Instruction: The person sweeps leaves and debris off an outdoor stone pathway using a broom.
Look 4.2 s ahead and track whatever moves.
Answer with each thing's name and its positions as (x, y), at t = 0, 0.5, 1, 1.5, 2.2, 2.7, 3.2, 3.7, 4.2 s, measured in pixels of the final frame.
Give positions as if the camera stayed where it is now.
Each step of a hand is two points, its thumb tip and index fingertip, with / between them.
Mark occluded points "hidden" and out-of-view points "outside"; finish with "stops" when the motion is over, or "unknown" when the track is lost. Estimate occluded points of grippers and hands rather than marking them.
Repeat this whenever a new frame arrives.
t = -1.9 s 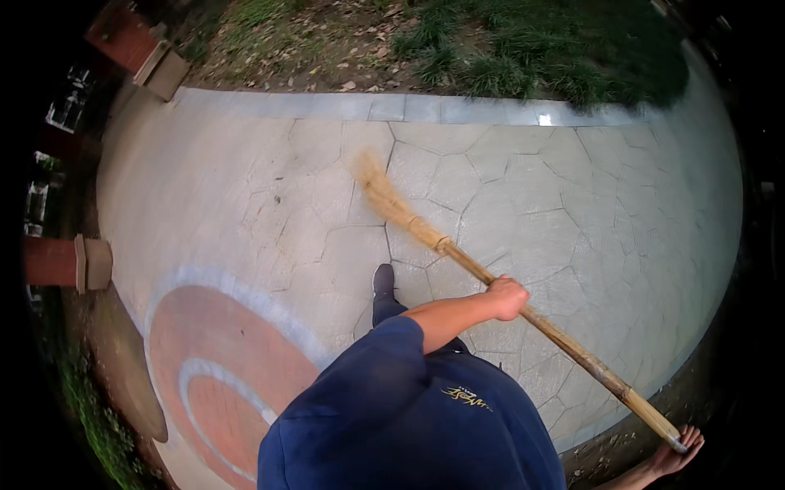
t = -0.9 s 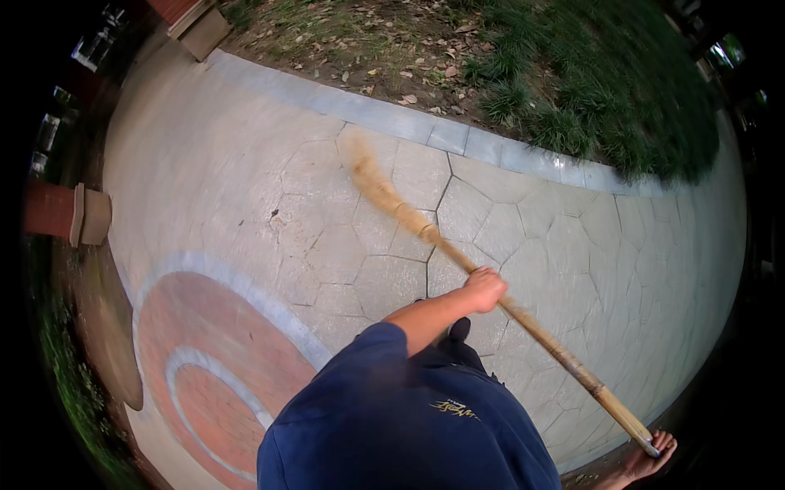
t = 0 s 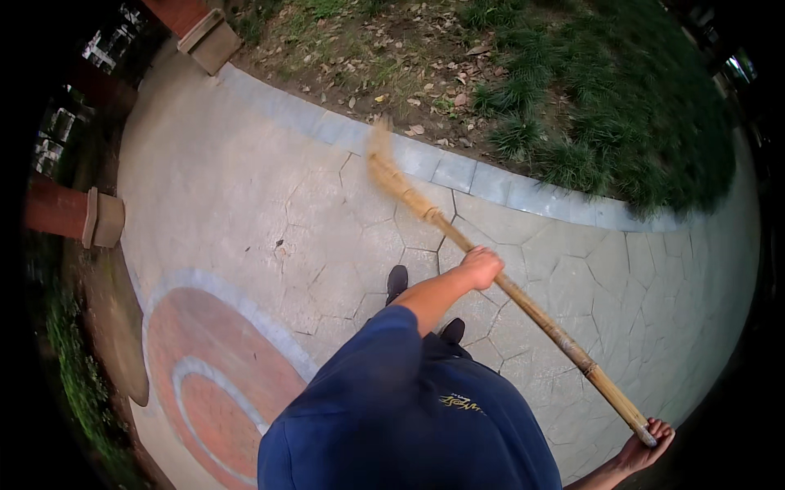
bamboo straw broom: (461, 240) (338, 261) (363, 134) (344, 153) (272, 151) (290, 72) (272, 75) (251, 55) (231, 83)
left hand: (487, 275)/(492, 273) (382, 290)/(385, 287) (414, 161)/(417, 160) (386, 174)/(391, 174) (321, 171)/(323, 171) (329, 80)/(331, 78) (311, 88)/(311, 89) (287, 57)/(286, 56) (260, 74)/(261, 74)
right hand: (672, 433)/(661, 436) (652, 292)/(641, 305) (696, 183)/(685, 190) (630, 114)/(623, 124) outside/(454, 2) outside outside outside outside

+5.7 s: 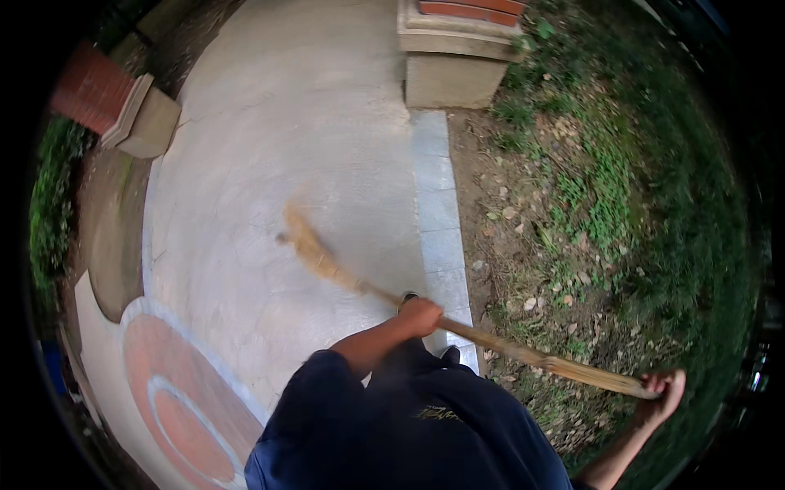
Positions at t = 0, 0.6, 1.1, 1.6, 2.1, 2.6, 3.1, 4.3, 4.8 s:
bamboo straw broom: (397, 301) (418, 179) (386, 226) (337, 172) (286, 249) (259, 184) (228, 130) (257, 43) (260, 16)
left hand: (436, 323)/(433, 319) (459, 204)/(460, 203) (430, 245)/(431, 244) (394, 187)/(395, 187) (341, 238)/(342, 237) (317, 192)/(317, 193) (276, 147)/(277, 148) (253, 95)/(253, 99) (257, 54)/(257, 56)
right hand: (679, 376)/(666, 382) (707, 291)/(696, 299) (672, 223)/(665, 231) (648, 87)/(646, 102) (464, 27)/(465, 37) outside/(445, 6) outside/(419, 3) outside outside

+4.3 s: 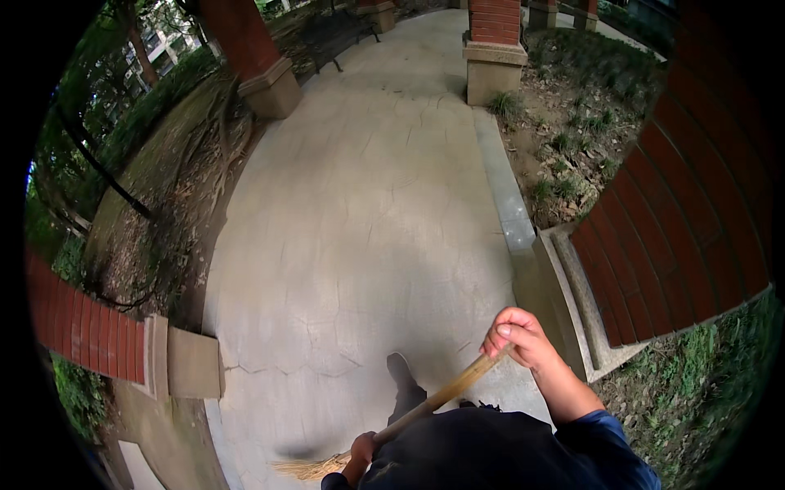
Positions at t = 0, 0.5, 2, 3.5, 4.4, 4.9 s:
bamboo straw broom: (392, 429) (337, 328) (336, 138) (346, 86) (340, 60) (338, 54)
left hand: (380, 439)/(378, 437) (337, 352)/(337, 352) (333, 173)/(332, 175) (341, 108)/(341, 110) (354, 69)/(356, 70) (349, 61)/(352, 61)
right hand: (502, 328)/(500, 331) (467, 234)/(464, 235) (423, 83)/(423, 85) (418, 51)/(416, 54) (414, 25)/(415, 25) (412, 36)/(410, 38)

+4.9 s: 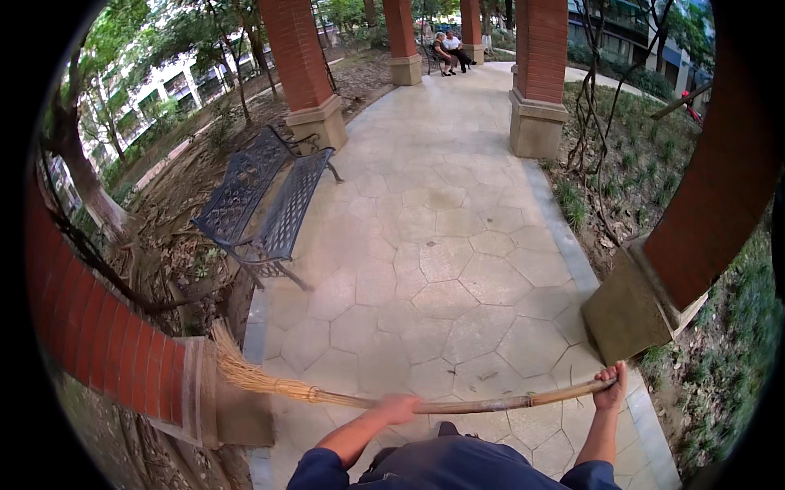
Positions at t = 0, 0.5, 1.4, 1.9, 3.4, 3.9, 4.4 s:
bamboo straw broom: (370, 404) (369, 341) (447, 351) (412, 284) (357, 207) (350, 173) (369, 209)
left hand: (414, 414)/(417, 407) (415, 360)/(420, 354) (439, 314)/(438, 313) (414, 289)/(418, 293) (363, 238)/(365, 239) (349, 208)/(353, 209) (352, 240)/(355, 241)
right hand: (625, 362)/(619, 367) (643, 342)/(635, 347) (676, 342)/(668, 349) (576, 444)/(573, 442) (363, 278)/(387, 279) (318, 218)/(325, 226) (250, 233)/(249, 242)

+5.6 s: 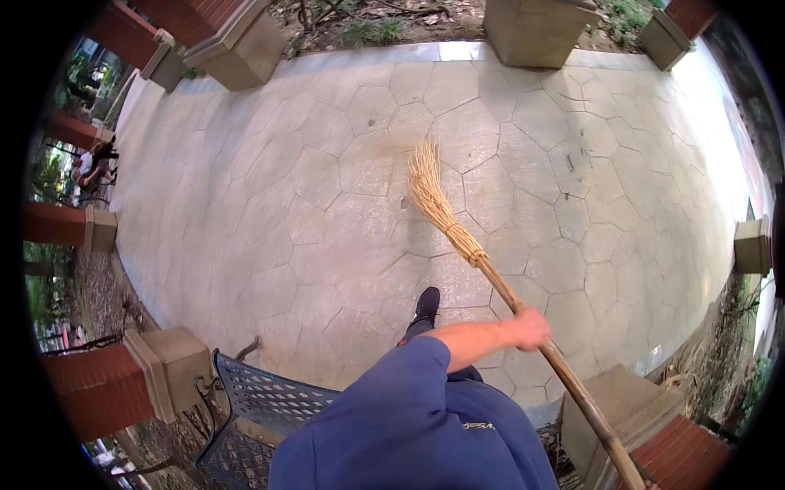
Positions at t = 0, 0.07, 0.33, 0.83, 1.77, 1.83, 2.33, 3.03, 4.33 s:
bamboo straw broom: (510, 300) (518, 316) (472, 325) (555, 336) (528, 269) (531, 273) (386, 160) (491, 262) (598, 257)
left hand: (526, 340)/(527, 339) (536, 355)/(535, 353) (503, 360)/(502, 355) (571, 375)/(569, 374) (548, 322)/(549, 322) (546, 322)/(546, 321) (406, 207)/(408, 205) (490, 314)/(489, 311) (573, 308)/(573, 304)
right hand: outside outside (666, 466)/(665, 463) outside unknown

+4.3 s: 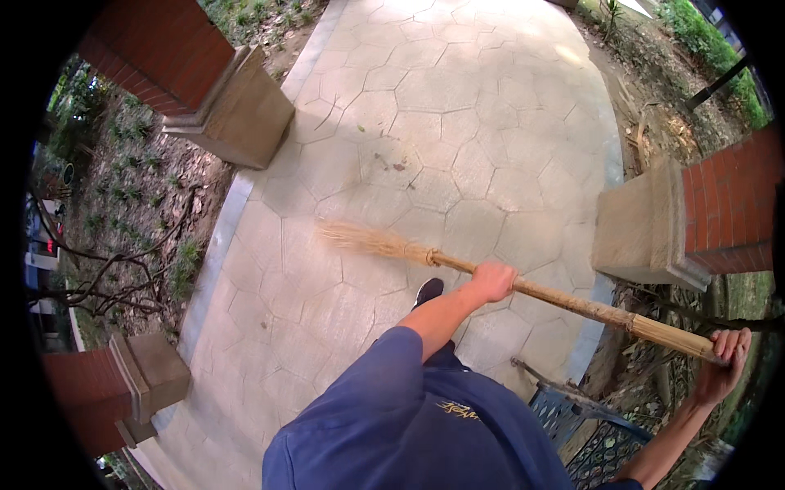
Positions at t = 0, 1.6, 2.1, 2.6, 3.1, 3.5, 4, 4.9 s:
bamboo straw broom: (469, 268) (546, 122) (548, 90) (548, 26) (517, 68) (506, 33) (486, 39) (497, 10)
left hand: (508, 286)/(505, 282) (585, 118)/(581, 117) (587, 90)/(585, 90) (566, 53)/(564, 51) (534, 100)/(530, 97) (534, 56)/(533, 58) (509, 52)/(509, 53) (523, 9)/(523, 10)

